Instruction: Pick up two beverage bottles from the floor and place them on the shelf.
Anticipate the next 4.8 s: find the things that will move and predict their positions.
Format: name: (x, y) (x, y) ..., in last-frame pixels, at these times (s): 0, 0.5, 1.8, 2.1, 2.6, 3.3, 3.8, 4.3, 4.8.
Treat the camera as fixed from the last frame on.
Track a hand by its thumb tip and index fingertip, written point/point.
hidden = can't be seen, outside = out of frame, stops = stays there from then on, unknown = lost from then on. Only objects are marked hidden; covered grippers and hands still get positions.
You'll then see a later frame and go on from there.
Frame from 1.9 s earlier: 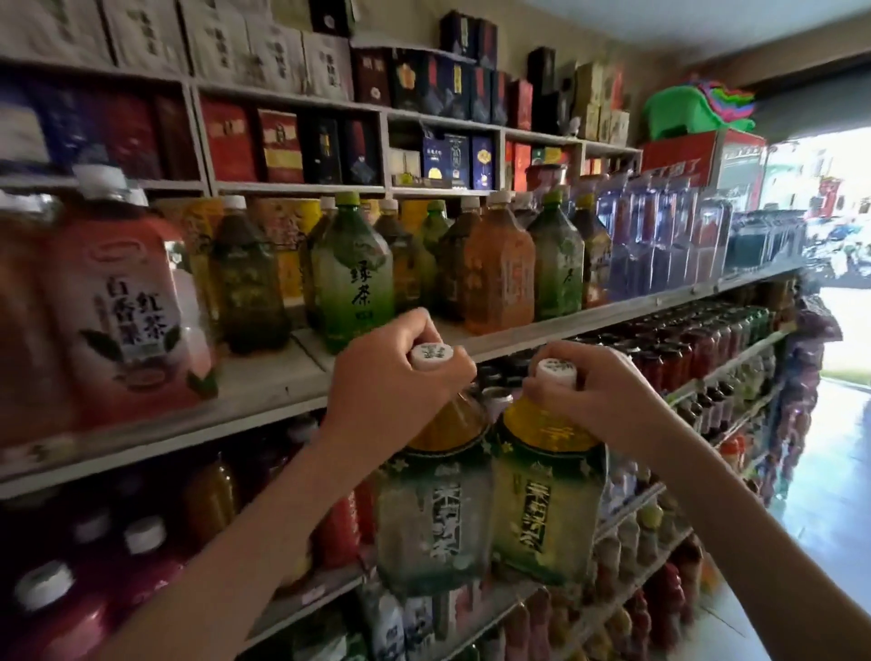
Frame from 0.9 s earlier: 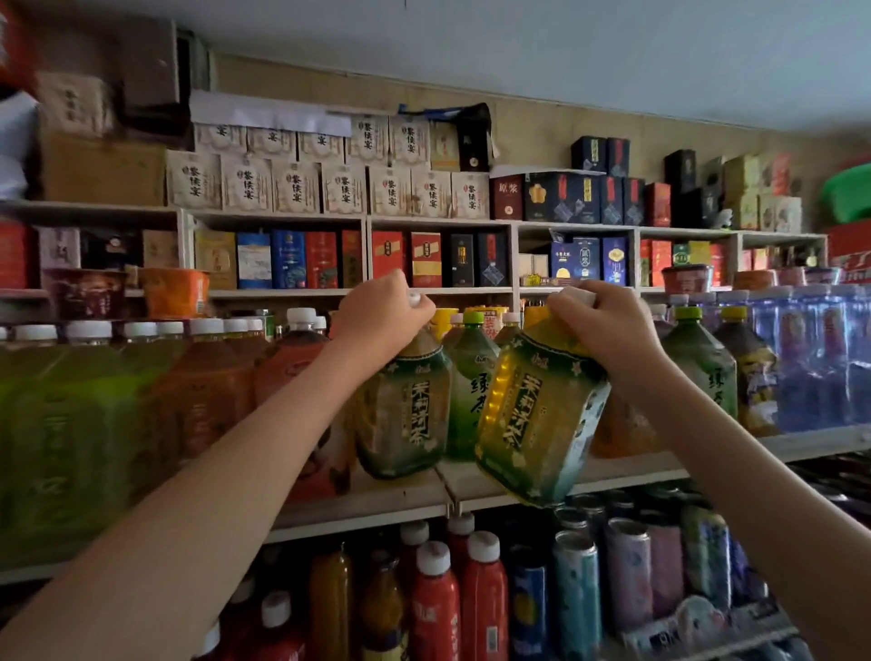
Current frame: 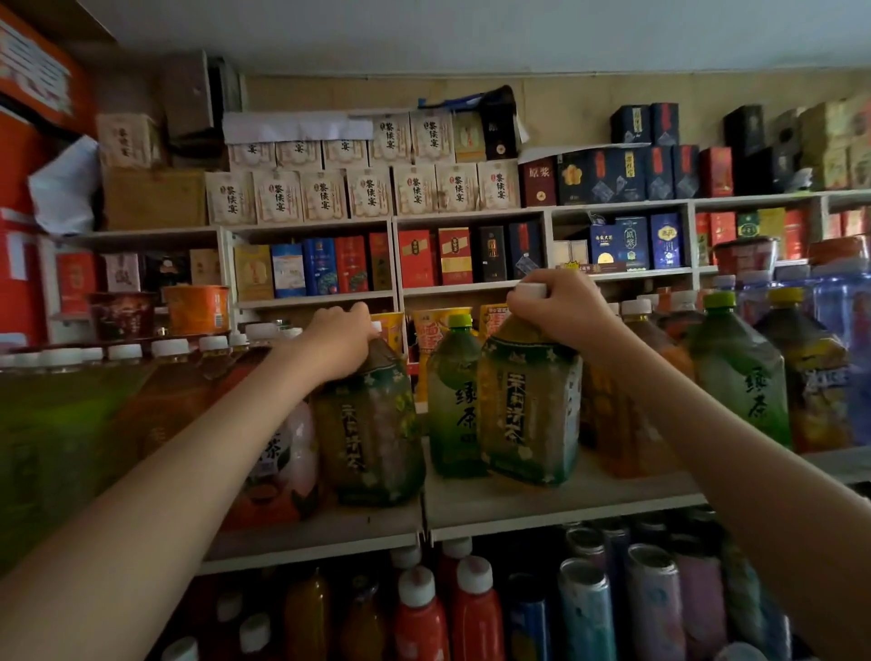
jasmine tea bottle with dark green label and white cap: (531, 398) (534, 397) (367, 439) (357, 422) stops
green tea bottle with green cap: (456, 402) (456, 402) (456, 402) (456, 402) (460, 398) (467, 393) (460, 384) (465, 399) (465, 399)
left hand: (367, 331)/(368, 325) (368, 340)/(368, 320) (341, 364)/(335, 338) (366, 368)/(333, 327) (409, 466)/(432, 406) (416, 467)/(426, 401) (476, 440)/(477, 387) (557, 437)/(564, 398) (508, 637)/(515, 612)
right hand: (505, 296)/(505, 299) (513, 292)/(516, 294) (323, 335)/(336, 341) (369, 333)/(377, 325) (442, 415)/(510, 364) (429, 417)/(505, 381) (476, 432)/(511, 392) (567, 440)/(564, 430) (511, 612)/(511, 606)

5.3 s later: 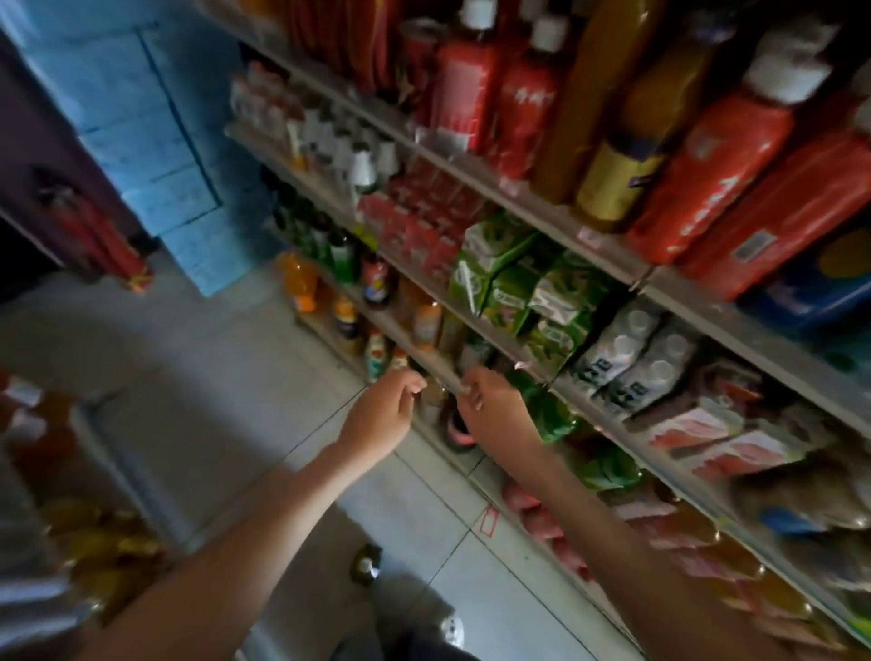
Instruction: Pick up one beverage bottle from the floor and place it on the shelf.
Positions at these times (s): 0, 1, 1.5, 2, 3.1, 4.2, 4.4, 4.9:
jasmine tea bottle with dark green label and white cap: (366, 564) (366, 564) (355, 567) (327, 452) outside hidden hidden hidden
left hand: (408, 388)/(422, 384) (288, 554)/(293, 540) (318, 579)/(319, 557) (346, 479)/(326, 438) outside unknown
right hand: (463, 395)/(465, 389) (360, 548)/(346, 531) (353, 563)/(346, 550) (319, 444)/(329, 432) unknown

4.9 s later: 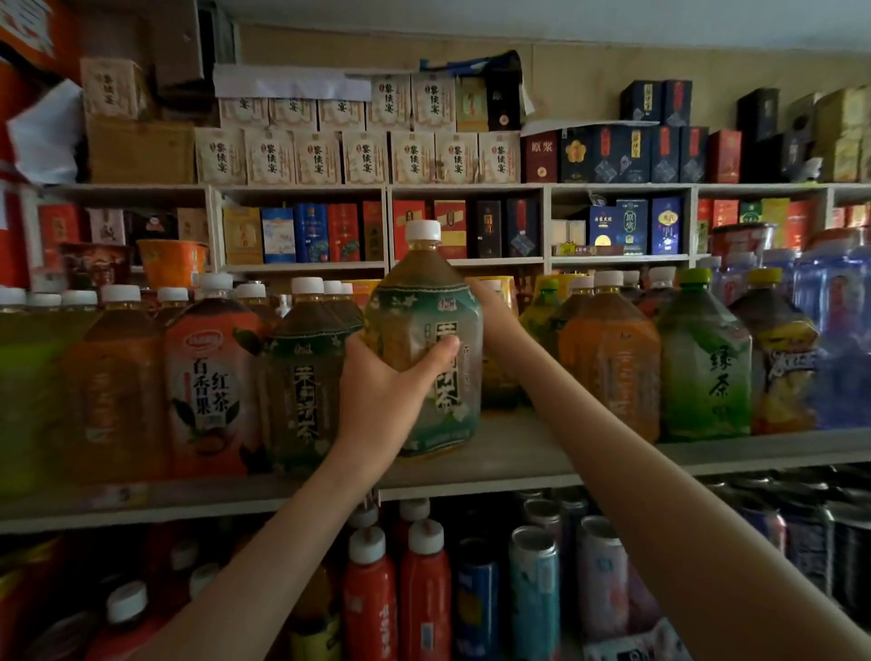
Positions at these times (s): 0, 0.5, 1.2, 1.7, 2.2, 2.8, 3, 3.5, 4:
jasmine tea bottle with dark green label and white cap: (425, 352) (424, 353) (435, 369) (446, 374) (438, 381) (424, 382) (429, 380) stops
green tea bottle with green cap: hidden hidden (522, 367) (523, 367) (522, 367) (523, 368) (521, 370) (537, 382) (537, 382)
left hand: (456, 341)/(400, 329) (461, 337)/(406, 328) (463, 353)/(414, 351) (459, 343)/(414, 272) (446, 273)/(439, 283) (434, 273)/(436, 284) (436, 273)/(435, 280) (517, 296)/(516, 261) (576, 294)/(567, 266)
right hand: (437, 306)/(441, 299) (444, 296)/(443, 307) (498, 279)/(508, 293) (494, 281)/(505, 293) (499, 276)/(509, 292) (502, 277)/(515, 284) (496, 278)/(508, 296) (566, 252)/(565, 229) (666, 253)/(663, 234)

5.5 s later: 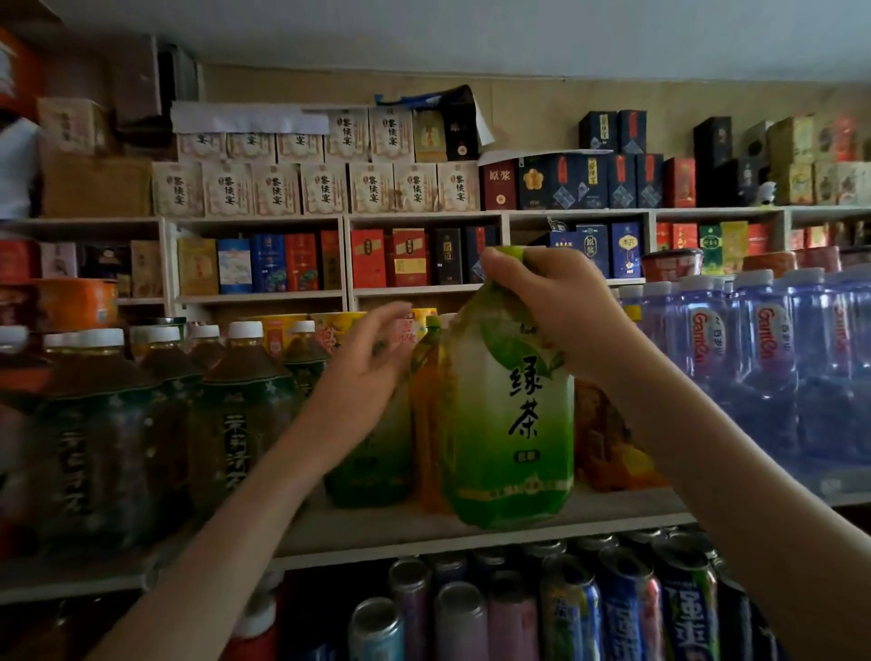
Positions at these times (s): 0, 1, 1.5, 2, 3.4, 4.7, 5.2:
green tea bottle with green cap: (508, 402) (358, 425) (499, 436) (584, 446) (384, 410) (386, 423) (464, 411)
orange honey tea bottle with white cap: (430, 429) (430, 429) (430, 429) (430, 429) (493, 401) (517, 444) (575, 456)
left hand: (412, 334)/(416, 290) (303, 355)/(323, 328) (410, 354)/(407, 321) (487, 356)/(450, 333) (407, 367)/(387, 361) (404, 387)/(385, 370) (498, 383)/(443, 352)
right hand: (481, 248)/(486, 288) (346, 287)/(359, 317) (467, 289)/(471, 326) (543, 303)/(549, 337) (489, 279)/(497, 307) (492, 283)/(504, 322) (539, 293)/(557, 335)

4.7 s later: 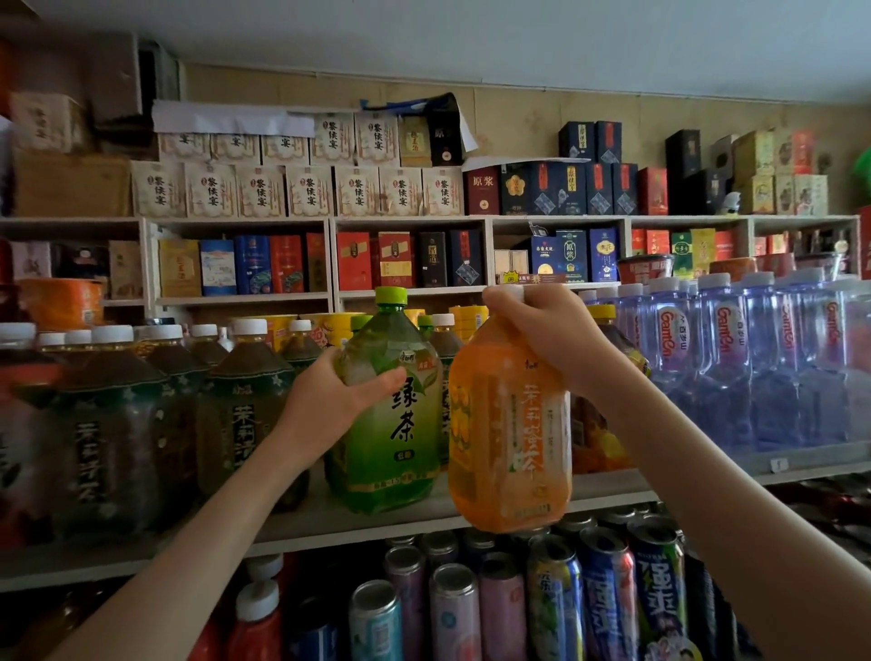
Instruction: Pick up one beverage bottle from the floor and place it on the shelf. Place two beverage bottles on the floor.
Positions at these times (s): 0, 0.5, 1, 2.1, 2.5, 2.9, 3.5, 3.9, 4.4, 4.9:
green tea bottle with green cap: (388, 409) (458, 399) (450, 385) (450, 414) stops
orange honey tea bottle with white cap: (509, 423) (560, 431) (520, 481) (541, 336) (473, 334) (468, 312) (540, 249) (534, 353) outside outside
jasmine tea bottle with dark green label and white cap: hidden hidden hidden hidden hidden (469, 330) (528, 178) (584, 210) outside outside
left hand: (406, 375)/(386, 361) (491, 371)/(438, 346) (488, 388)/(415, 339) (498, 282)/(470, 291) (434, 279)/(411, 302) (421, 263)/(400, 281) (434, 190)/(402, 215) (361, 266)/(348, 278) outside outside
right hand: (484, 282)/(495, 317) (527, 290)/(542, 328) (496, 334)/(506, 369) (466, 194)/(437, 230) (434, 326)/(438, 332) (435, 280)/(444, 287) (555, 69)/(566, 87) (636, 35)/(592, 79) (471, 534)/(483, 531) outside

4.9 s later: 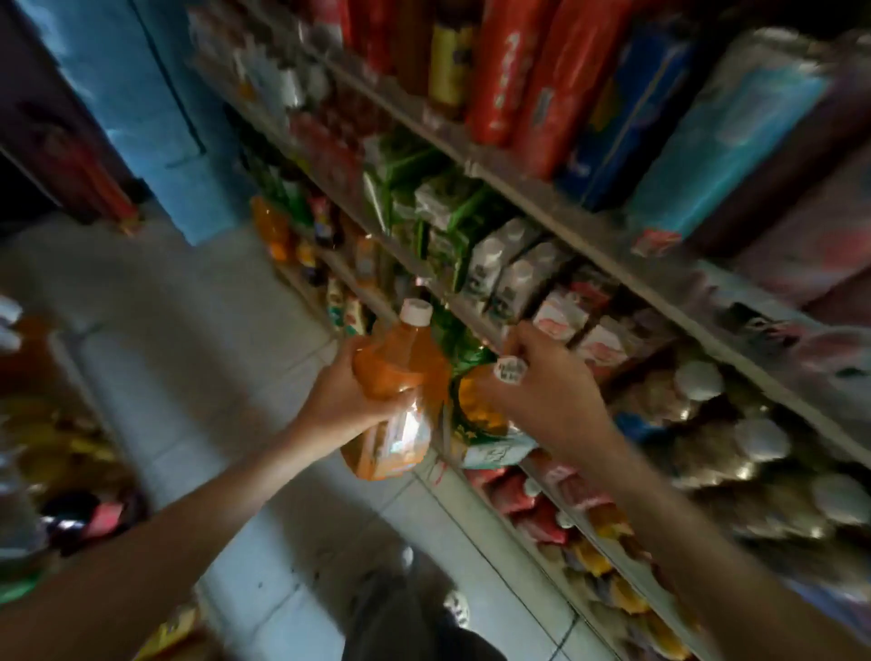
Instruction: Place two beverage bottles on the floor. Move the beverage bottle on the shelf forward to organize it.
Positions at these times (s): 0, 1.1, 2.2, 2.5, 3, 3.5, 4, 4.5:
orange honey tea bottle with white cap: (397, 398) (331, 420) (315, 398) (307, 387) hidden hidden hidden hidden
jasmine tea bottle with dark green label and white cap: (487, 416) (375, 435) (362, 415) (337, 386) hidden hidden hidden hidden
left hand: (423, 402)/(389, 347) (342, 420)/(316, 413) (355, 406)/(348, 402) (334, 304)/(340, 285) outside unknown
right hand: (477, 374)/(507, 362) (375, 430)/(382, 428) (362, 406)/(368, 411) (342, 326)/(340, 322) outside unknown

